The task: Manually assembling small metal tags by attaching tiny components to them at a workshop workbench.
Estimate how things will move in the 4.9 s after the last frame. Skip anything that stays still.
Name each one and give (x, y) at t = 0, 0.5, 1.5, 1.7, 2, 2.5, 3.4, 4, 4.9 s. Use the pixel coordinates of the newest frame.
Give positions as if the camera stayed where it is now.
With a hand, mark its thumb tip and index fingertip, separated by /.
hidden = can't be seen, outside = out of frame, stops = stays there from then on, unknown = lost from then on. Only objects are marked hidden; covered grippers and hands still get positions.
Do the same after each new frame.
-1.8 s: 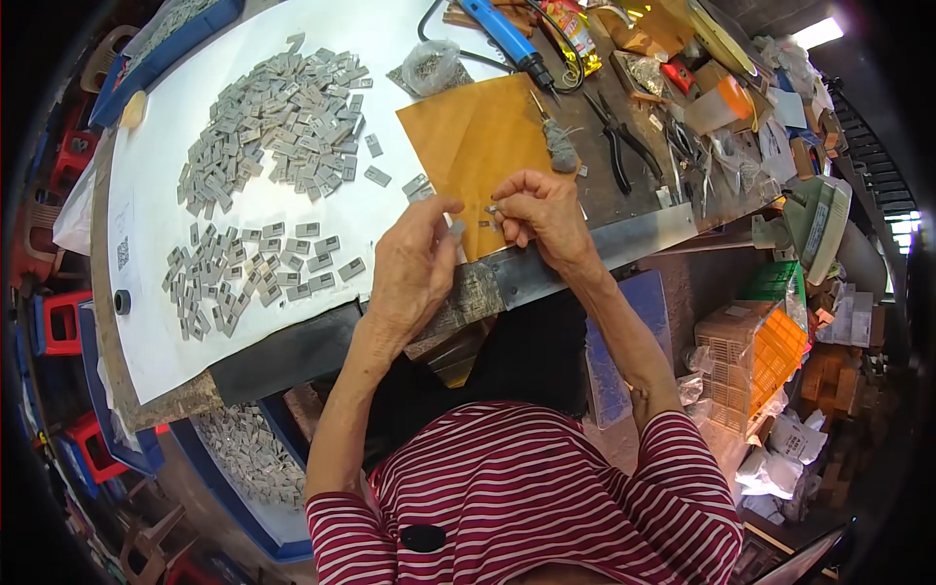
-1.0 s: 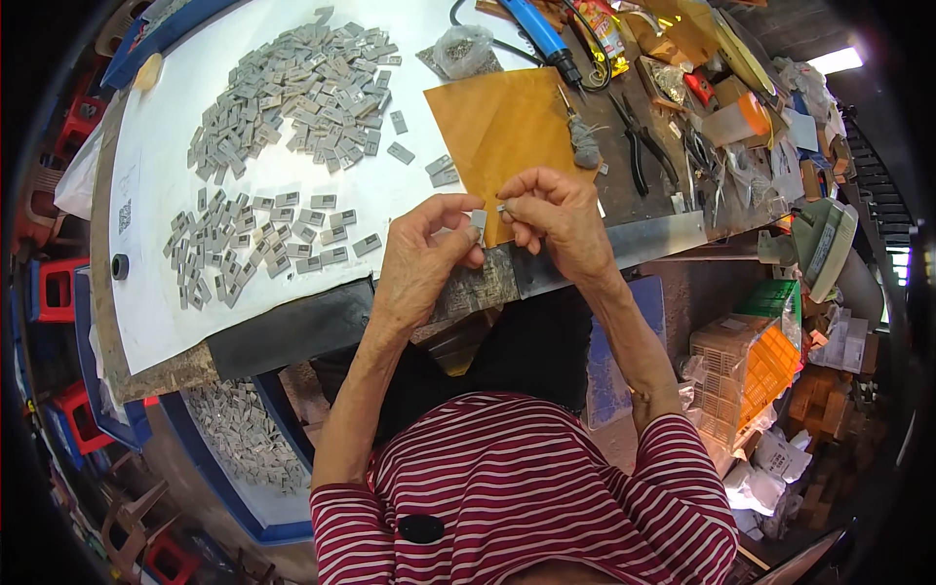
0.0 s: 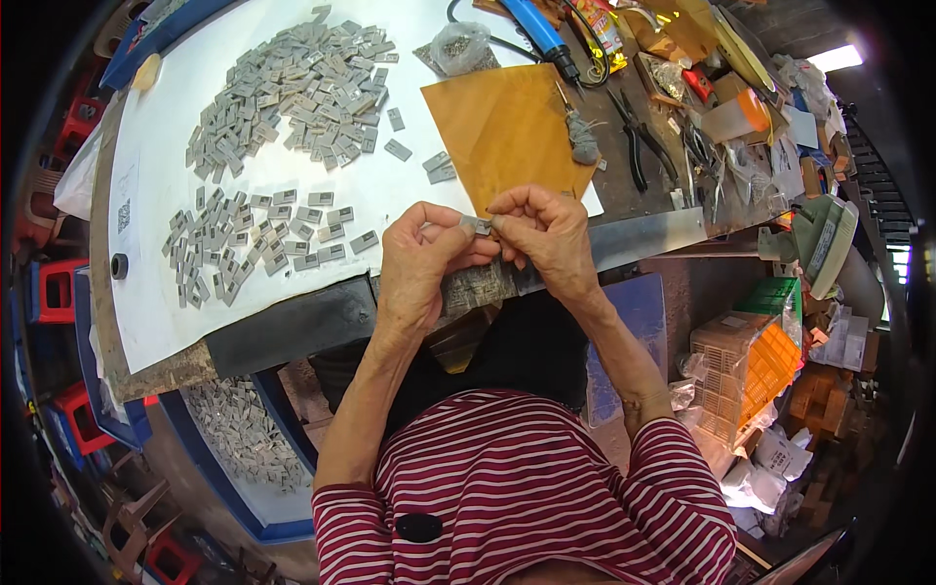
small grey metal tag: (475, 225) (480, 233) (488, 240) (484, 239) (471, 246) (434, 248) (339, 274) (262, 283) (258, 273)
tiny metal clip: (488, 224) (489, 230) (496, 237) (491, 238) (476, 242) (440, 246) (342, 271) hidden hidden
left hand: (469, 225)/(464, 221) (471, 239)/(468, 237) (481, 249)/(478, 247) (483, 248)/(479, 241) (469, 257)/(466, 238) (433, 260)/(429, 243) (336, 288)/(325, 271) (262, 293)/(254, 280) (256, 284)/(248, 279)
right hand: (497, 218)/(492, 210) (501, 226)/(496, 219) (504, 233)/(502, 232) (500, 230)/(500, 233) (490, 233)/(485, 240) (454, 253)/(444, 240) (363, 276)/(347, 259) (279, 283)/(273, 271) (294, 276)/(285, 263)

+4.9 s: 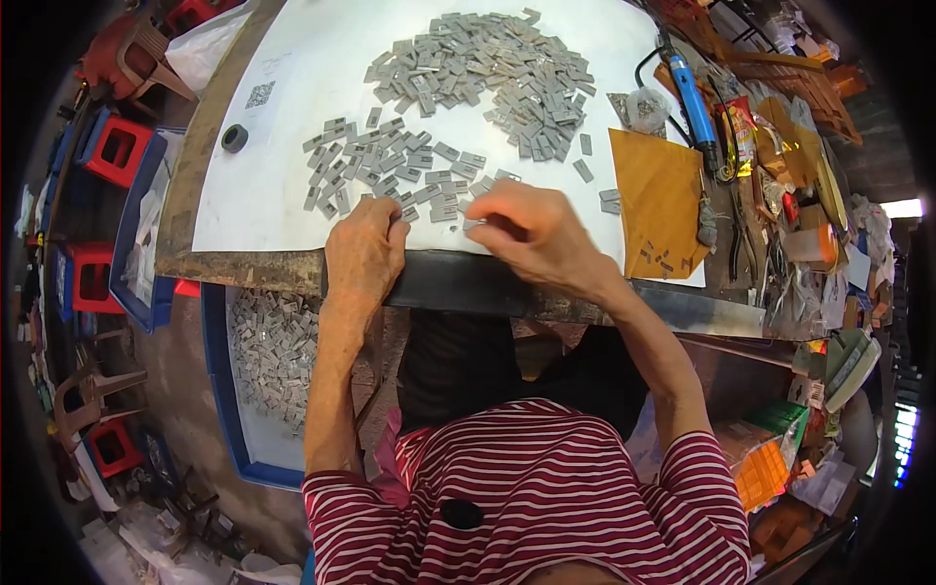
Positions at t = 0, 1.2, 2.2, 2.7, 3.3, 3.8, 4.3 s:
small grey metal tag: (611, 208) (611, 208) (597, 207) (597, 218) (608, 238) (612, 256) (601, 262)
left hand: (399, 225)/(393, 216) (421, 219)/(418, 208) (529, 239)/(539, 223) (545, 240)/(567, 211) (604, 244)/(605, 238) (603, 267)/(608, 248) (589, 271)/(595, 251)
right hand: (476, 233)/(474, 218) (845, 517)/(824, 515) (614, 217)/(615, 209) (610, 230)/(616, 225) (622, 245)/(617, 239) (619, 267)/(620, 249) (677, 258)/(675, 254)

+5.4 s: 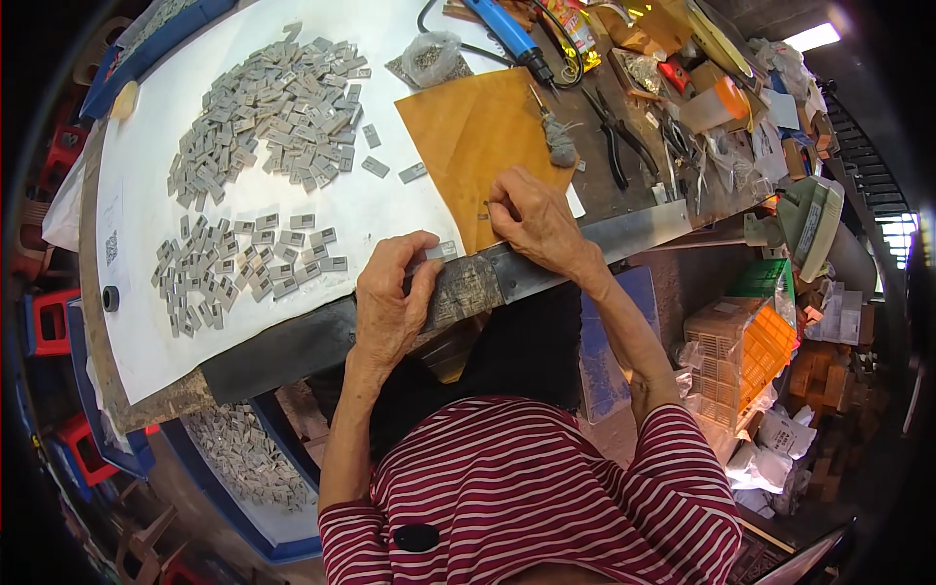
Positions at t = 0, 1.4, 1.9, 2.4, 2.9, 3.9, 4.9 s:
small grey metal tag: (440, 252) (448, 251) (453, 254) (450, 252) (429, 252) (346, 245) (343, 246)
small grey metal tag: (376, 167) (376, 167) (376, 167) (376, 167) (376, 167) (376, 167) (373, 188)
tiny metal clip: hidden (461, 247) (461, 249) (456, 248) (439, 248) hidden hidden
left hand: (433, 267)/(431, 243) (439, 265)/(439, 240) (449, 266)/(447, 245) (448, 264)/(444, 242) (428, 262)/(424, 241) (295, 281)/(294, 260) (344, 254)/(343, 231)
right hand: (500, 208)/(503, 199) (470, 244)/(466, 236) (467, 248)/(466, 239) (462, 247)/(459, 240) (454, 256)/(450, 239) (367, 250)/(363, 231) (400, 195)/(407, 181)

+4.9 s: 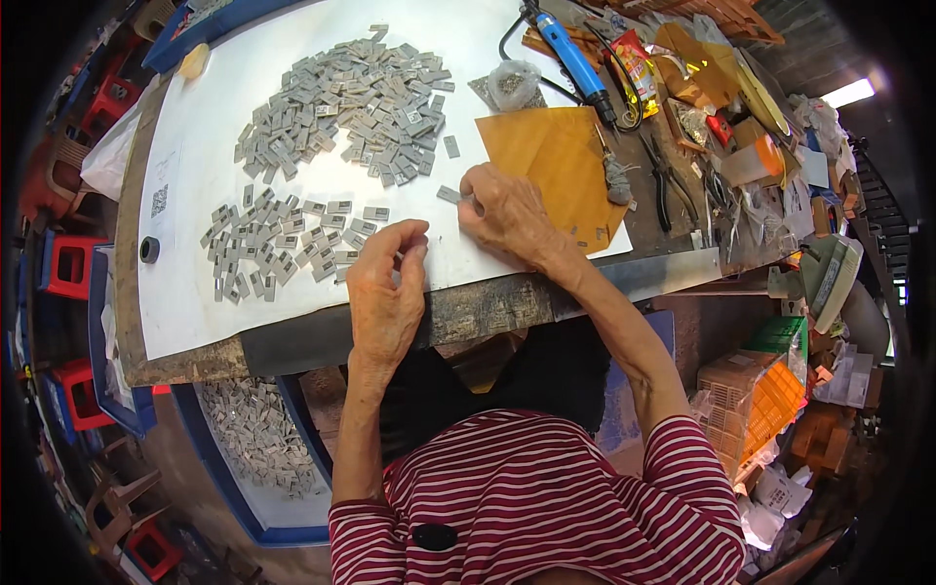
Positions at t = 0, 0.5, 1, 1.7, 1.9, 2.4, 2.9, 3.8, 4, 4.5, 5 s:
small grey metal tag: (449, 195) (488, 248) (490, 251) (492, 255) (499, 255) stops
tiny metal clip: hidden hidden hidden hidden hidden hidden hidden (559, 217) (552, 218) (547, 215) (534, 229)
left hand: (417, 250)/(420, 228) (473, 257)/(483, 232) (482, 260)/(494, 240) (494, 260)/(484, 257) (498, 260)/(488, 257) (498, 260)/(497, 243) unknown
right hand: (471, 206)/(480, 194) (521, 251)/(522, 237) (599, 225)/(599, 218) (573, 241)/(574, 237) (573, 242)/(575, 237) (574, 235)/(578, 228) (571, 239)/(576, 233) (563, 218)/(562, 217) (559, 213)/(559, 218) (554, 213)/(556, 223) (539, 230)/(543, 223)

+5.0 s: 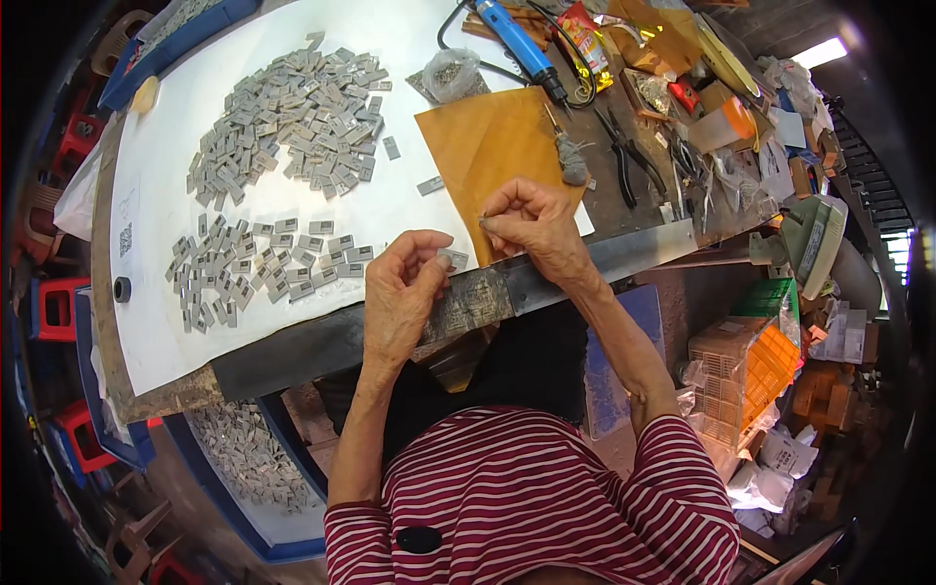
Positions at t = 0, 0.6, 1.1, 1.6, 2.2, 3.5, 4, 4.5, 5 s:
small grey metal tag: (452, 259) (457, 259) (461, 259) (461, 253) (437, 250) (458, 263) (450, 258) (430, 257) (346, 219)
tiny metal clip: (483, 222) (474, 234) (465, 244) (463, 233) (461, 219) (462, 254) (457, 252) (438, 253) hidden
left hand: (444, 260)/(451, 246) (449, 262)/(454, 244) (452, 264)/(456, 252) (463, 259)/(462, 241) (434, 253)/(434, 238) (448, 264)/(454, 253) (439, 257)/(445, 246) (417, 257)/(422, 246) (337, 273)/(340, 255)
right hand: (488, 222)/(492, 215) (481, 236)/(474, 218) (470, 244)/(459, 226) (476, 229)/(471, 218) (471, 223)/(465, 215) (472, 257)/(468, 249) (464, 249)/(459, 244) (450, 263)/(446, 247) (371, 224)/(375, 209)

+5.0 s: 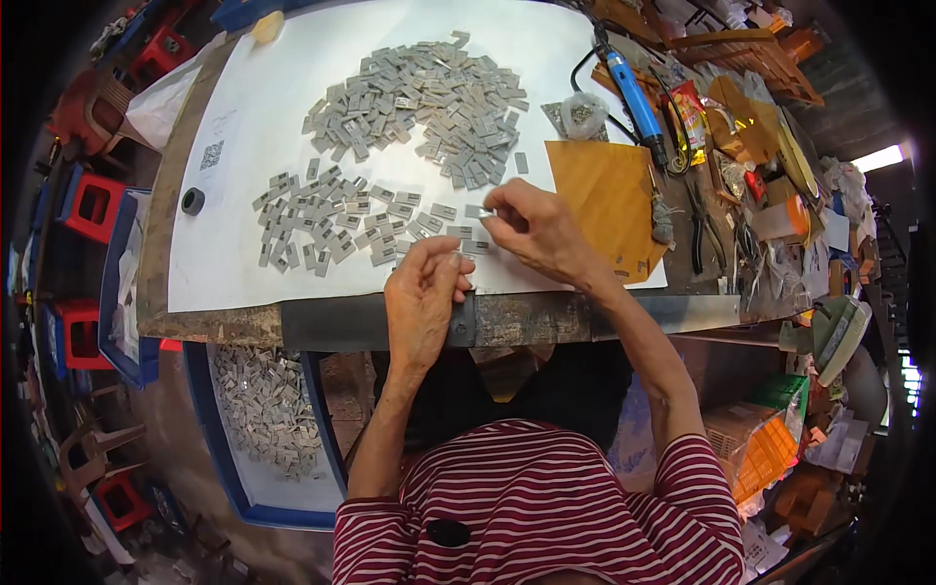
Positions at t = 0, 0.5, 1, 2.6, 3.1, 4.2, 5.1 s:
small grey metal tag: (478, 212) (417, 189) stops
small grey metal tag: (550, 207) (550, 207) hidden (551, 270) (560, 280) stops
tiny metal clip: hidden hidden hidden hidden (608, 239) (576, 240) (575, 245)
left hand: (456, 257)/(459, 242) (435, 270)/(442, 255) (442, 268)/(447, 255) (542, 277)/(544, 262) (554, 286)/(557, 272) stops
right hand: (493, 224)/(500, 212) (431, 191)/(439, 187) (496, 181)/(498, 175) (627, 270)/(631, 264) (611, 239)/(608, 237) (582, 241)/(575, 241) (579, 245)/(575, 245)

